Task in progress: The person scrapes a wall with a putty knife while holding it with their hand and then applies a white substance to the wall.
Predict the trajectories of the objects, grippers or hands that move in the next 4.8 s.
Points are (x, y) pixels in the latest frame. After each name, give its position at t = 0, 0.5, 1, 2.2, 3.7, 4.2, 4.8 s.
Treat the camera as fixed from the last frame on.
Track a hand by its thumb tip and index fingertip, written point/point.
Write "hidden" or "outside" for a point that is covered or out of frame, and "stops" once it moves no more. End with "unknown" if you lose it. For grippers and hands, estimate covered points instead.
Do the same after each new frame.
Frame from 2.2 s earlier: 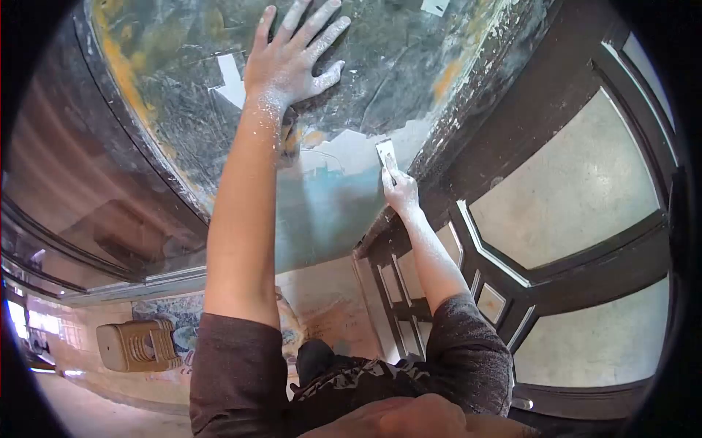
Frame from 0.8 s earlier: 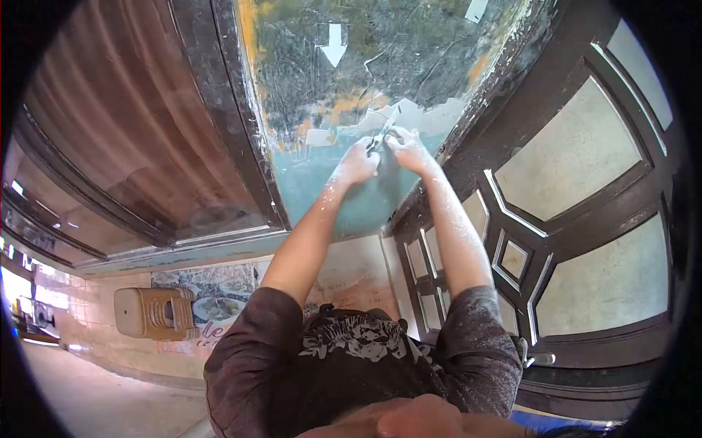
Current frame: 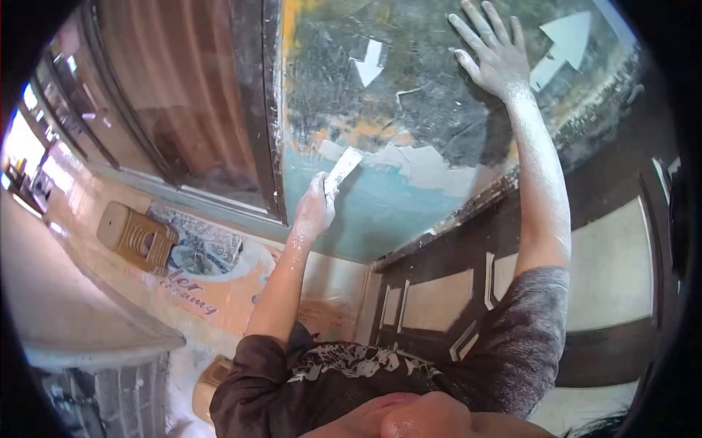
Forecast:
putty knife with dark handle: (339, 173) (353, 174) (340, 152) (362, 158) (363, 160) (365, 154) (368, 152)
left hand: (331, 189)/(323, 175) (347, 180)/(341, 176) (329, 156)/(328, 150) (355, 162)/(350, 159) (354, 164)/(348, 160) (356, 160)/(351, 158) (360, 159)/(354, 157)
right hand: (460, 53)/(454, 16) (461, 53)/(455, 16) (466, 52)/(460, 17) (467, 52)/(465, 19) (468, 52)/(471, 21) stops

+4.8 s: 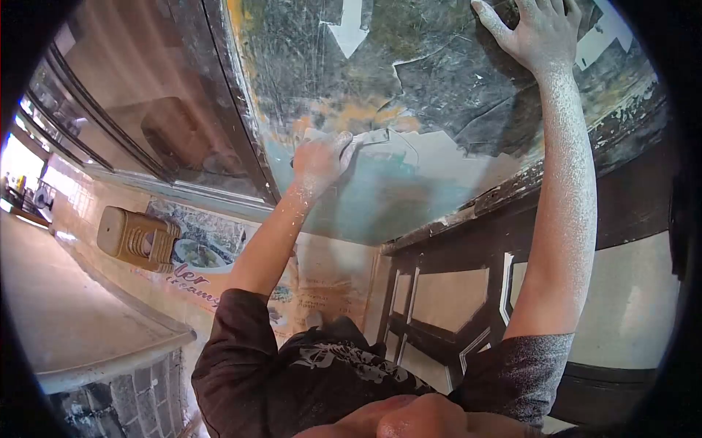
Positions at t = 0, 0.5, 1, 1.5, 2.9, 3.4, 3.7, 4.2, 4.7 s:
putty knife with dark handle: (363, 139) (358, 141) (371, 136) (376, 139) (404, 142) (398, 143) (406, 143) (409, 142) (395, 143)
left hand: (352, 149)/(346, 146) (346, 149)/(340, 145) (355, 142)/(350, 134) (362, 146)/(358, 139) (396, 150)/(384, 142) (392, 150)/(383, 143) (397, 152)/(385, 145) (404, 149)/(391, 143) (388, 151)/(377, 145)

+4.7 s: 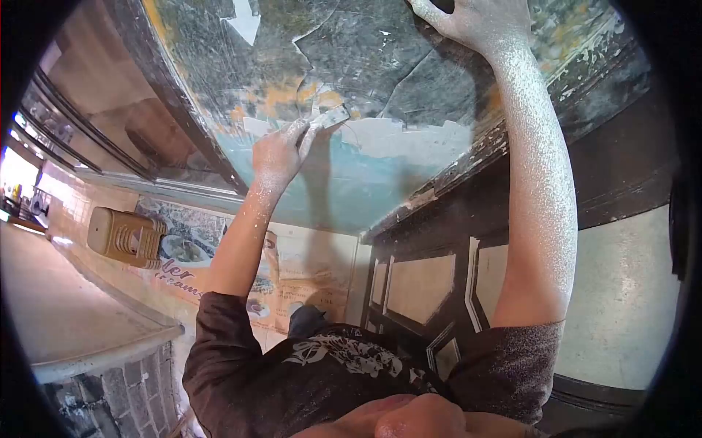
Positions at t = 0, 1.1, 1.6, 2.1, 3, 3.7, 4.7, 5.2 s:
putty knife with dark handle: (324, 122) (384, 126) (331, 119) (396, 146) (374, 145) (414, 149) (428, 144) (409, 154)
left hand: (314, 130)/(306, 126) (376, 136)/(363, 129) (328, 119)/(326, 118) (383, 127)/(376, 113) (346, 71)/(375, 34) stops
right hand: outside outside outside (376, 177)/(399, 144) (379, 135)/(407, 124) (400, 143)/(423, 132) (427, 143)/(450, 133) (389, 163)/(417, 149)

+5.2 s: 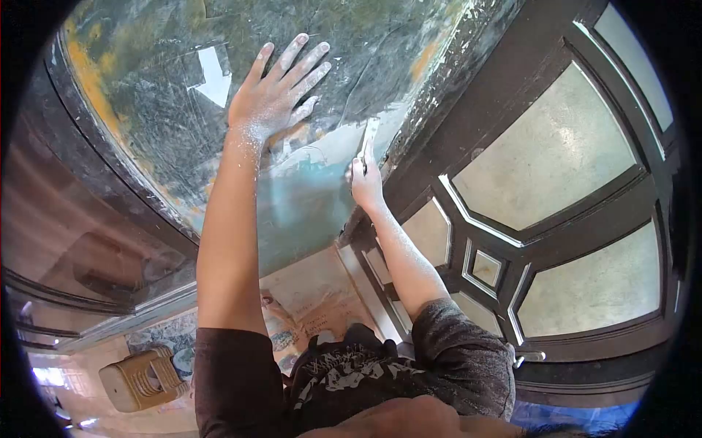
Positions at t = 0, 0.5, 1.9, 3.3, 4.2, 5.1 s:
putty knife with dark handle: (367, 143) (374, 139) (387, 139) (389, 134) (390, 129) (391, 117)
right hand: (357, 159)/(370, 137) (365, 150)/(372, 138) (381, 147)/(389, 135) (382, 142)/(387, 132) (382, 138)/(388, 125) (386, 127)/(392, 114)

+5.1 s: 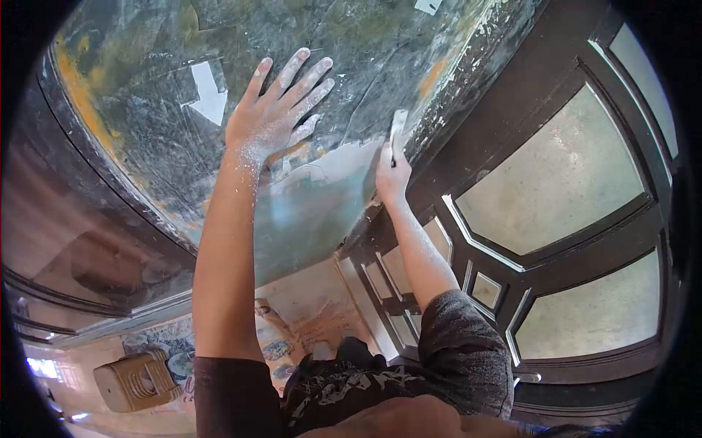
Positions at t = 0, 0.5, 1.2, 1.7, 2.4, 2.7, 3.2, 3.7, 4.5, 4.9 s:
putty knife with dark handle: (396, 135) (387, 153) (386, 137) (377, 138) (376, 145) (374, 148) (379, 143) (375, 143) (375, 145) (369, 147)
right hand: (390, 146)/(397, 132) (395, 168)/(388, 149) (397, 138)/(400, 130) (389, 136)/(392, 133) (386, 144)/(395, 138) (391, 144)/(392, 142) (395, 141)/(396, 137) (390, 139)/(395, 136) (386, 145)/(393, 142) (382, 144)/(385, 141)

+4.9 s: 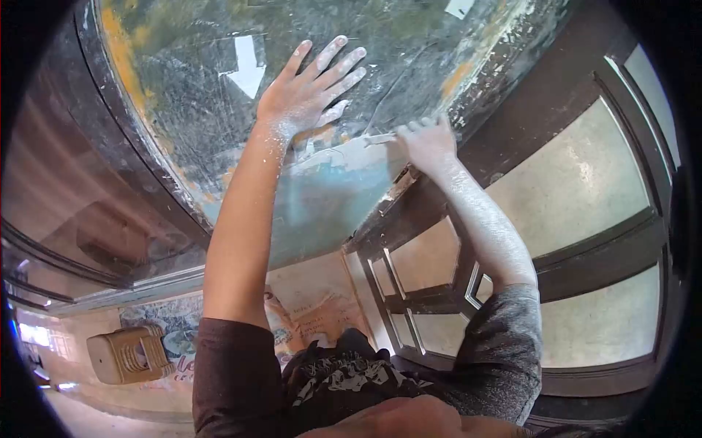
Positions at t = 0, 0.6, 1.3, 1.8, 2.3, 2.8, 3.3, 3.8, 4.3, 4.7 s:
right hand: (404, 137)/(407, 134) (409, 139)/(414, 136) (402, 140)/(404, 138) (401, 141)/(404, 139) (400, 141)/(400, 139) (393, 146)/(397, 139) (405, 142)/(402, 137) (398, 141)/(399, 138) stops

